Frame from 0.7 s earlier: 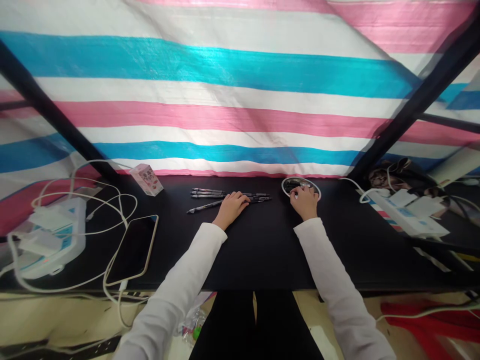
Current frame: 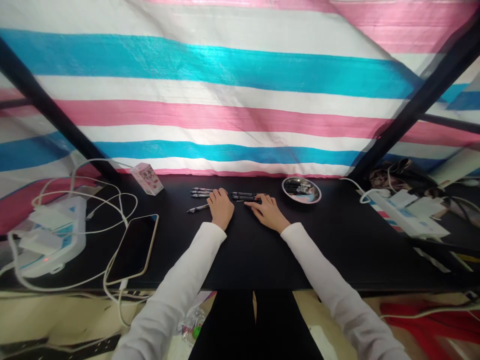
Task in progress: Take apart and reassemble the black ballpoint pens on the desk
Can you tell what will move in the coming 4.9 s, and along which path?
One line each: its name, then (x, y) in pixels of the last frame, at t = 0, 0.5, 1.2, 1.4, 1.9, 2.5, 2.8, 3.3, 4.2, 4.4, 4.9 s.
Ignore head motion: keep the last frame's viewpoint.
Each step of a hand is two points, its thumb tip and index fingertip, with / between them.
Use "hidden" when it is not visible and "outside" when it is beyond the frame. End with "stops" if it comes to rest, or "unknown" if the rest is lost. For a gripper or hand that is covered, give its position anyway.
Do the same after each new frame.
black ballpoint pen: (203, 207) (209, 213) (253, 203) (253, 203) (255, 204) (252, 203) stops
left hand: (225, 198)/(225, 195) (224, 200)/(225, 196) (259, 213)/(259, 204) (257, 211)/(256, 204) (251, 206)/(250, 205) (245, 203)/(246, 207) (246, 203)/(246, 206) (245, 203)/(245, 208) stops
right hand: (254, 208)/(246, 204) (254, 208)/(248, 202) (256, 206)/(256, 210) (256, 206)/(258, 212) (265, 200)/(265, 208) (259, 206)/(261, 201) (262, 201)/(262, 205) (259, 205)/(261, 200) (261, 202)/(259, 203) (260, 203)/(259, 203) (258, 205)/(257, 201)

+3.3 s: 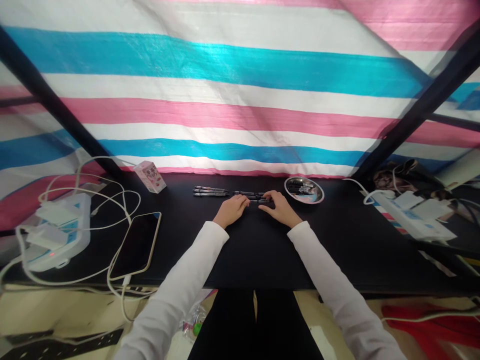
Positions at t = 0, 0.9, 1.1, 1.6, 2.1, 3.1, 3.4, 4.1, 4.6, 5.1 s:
left hand: (247, 202)/(247, 207) (247, 202)/(246, 208) (247, 202)/(245, 208) (247, 201)/(245, 208) (246, 201)/(244, 208) (242, 198)/(242, 200) (247, 203)/(248, 202) (251, 202)/(251, 201) (247, 199)/(247, 201) (238, 194)/(240, 200)
right hand: (261, 205)/(263, 199) (263, 201)/(261, 202) (262, 203)/(261, 202) (260, 205)/(259, 200) (266, 201)/(266, 200) (272, 197)/(271, 195) (271, 198)/(270, 196) (264, 203)/(263, 201) (269, 198)/(267, 195) (270, 198)/(269, 196)

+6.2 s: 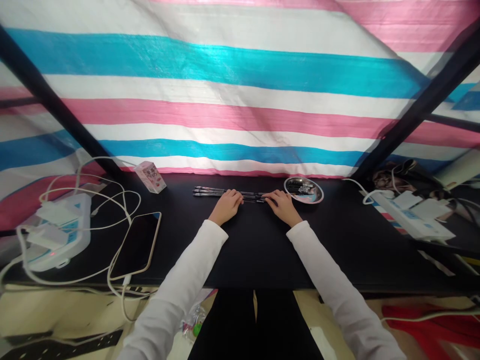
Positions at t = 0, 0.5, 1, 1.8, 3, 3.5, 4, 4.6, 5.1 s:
black ballpoint pen: (210, 195) (210, 195) (210, 195) (210, 195) (210, 195) (209, 195) (207, 199) (254, 201) (256, 204)
left hand: (241, 198)/(242, 204) (245, 207)/(246, 204) (244, 204)/(245, 203) (245, 203)/(245, 203) (247, 202)/(248, 202) (218, 196)/(219, 189) (215, 201)/(215, 194) (257, 206)/(257, 201) (253, 206)/(251, 210)
right hand: (268, 199)/(263, 198) (271, 203)/(266, 201) (277, 199)/(272, 197) (312, 193)/(306, 193) (264, 201)/(261, 201) (266, 203)/(261, 204) (272, 200)/(268, 202) (262, 201)/(259, 196) (260, 204)/(262, 212)

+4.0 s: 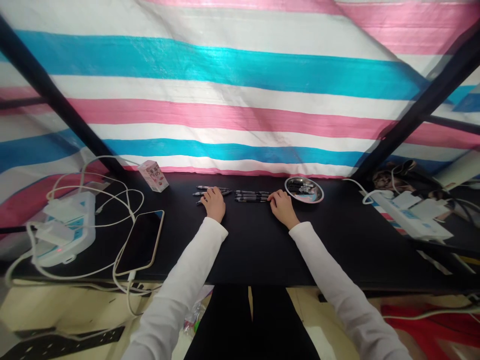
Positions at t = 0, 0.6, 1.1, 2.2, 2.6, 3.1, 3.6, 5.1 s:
black ballpoint pen: (209, 198) (255, 200) (257, 203) (256, 206) (255, 203) stops
left hand: (217, 200)/(217, 193) (258, 205)/(258, 200) (254, 205)/(252, 209) (253, 205)/(250, 211) (251, 204)/(249, 209) (244, 199)/(247, 198) (248, 204)/(256, 198) (243, 197)/(245, 199)
right hand: (273, 200)/(269, 201) (263, 200)/(260, 195) (262, 203)/(263, 211) (260, 209)/(257, 204) (266, 205)/(266, 204) (275, 199)/(272, 198) stops

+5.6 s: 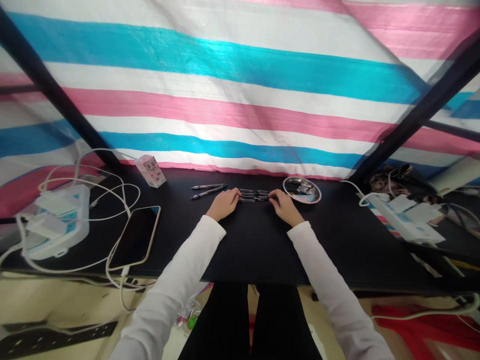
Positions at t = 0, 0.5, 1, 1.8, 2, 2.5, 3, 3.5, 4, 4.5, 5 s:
black ballpoint pen: (209, 192) (209, 192) (209, 192) (209, 192) (209, 192) (209, 192) (209, 192) (206, 195) (207, 197) (231, 185) (256, 202)
left hand: (238, 195)/(240, 197) (245, 205)/(245, 206) (244, 203)/(245, 202) (243, 202)/(245, 200) (243, 202)/(245, 200) (244, 202)/(245, 201) (244, 200)/(245, 200) (222, 194)/(217, 191) (217, 194)/(213, 189) (234, 188)/(233, 186) (256, 205)/(256, 200)
right hand: (271, 200)/(269, 198) (269, 201)/(267, 199) (278, 195)/(276, 193) (307, 193)/(300, 191) (285, 192)/(282, 190) (264, 200)/(260, 199) (267, 201)/(260, 200) (267, 202)/(260, 202) (267, 202)/(261, 198) (264, 199)/(260, 194) (263, 197)/(263, 206)

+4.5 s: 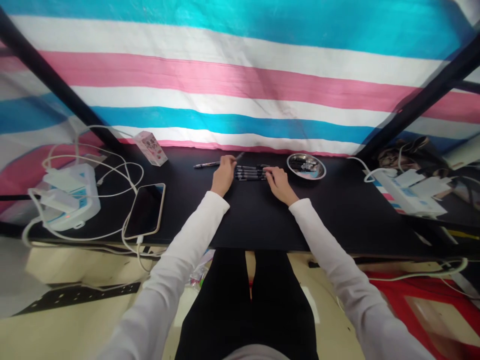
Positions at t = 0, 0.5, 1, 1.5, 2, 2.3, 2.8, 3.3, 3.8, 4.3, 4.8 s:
black ballpoint pen: (234, 161) (260, 177) (260, 179) (259, 178) (259, 180) (258, 180) (258, 179) (256, 178) (256, 179) (256, 177) (252, 180)
left hand: (236, 165)/(236, 162) (259, 181)/(259, 177) (257, 182)/(254, 181) (255, 181)/(253, 183) (257, 183)/(254, 182) (256, 182)/(254, 181) (256, 181)/(253, 181) (253, 179)/(251, 180) (254, 183)/(255, 180) (253, 176)/(255, 177) (249, 173)/(248, 176)
right hand: (268, 175)/(263, 170) (266, 173)/(266, 182) (265, 179)/(265, 185) (264, 180)/(264, 181) (264, 181)/(263, 184) (261, 184)/(263, 179) (265, 181)/(265, 180) (275, 178)/(272, 176) (276, 177)/(272, 175) (272, 180)/(268, 177) (276, 176)/(273, 174)

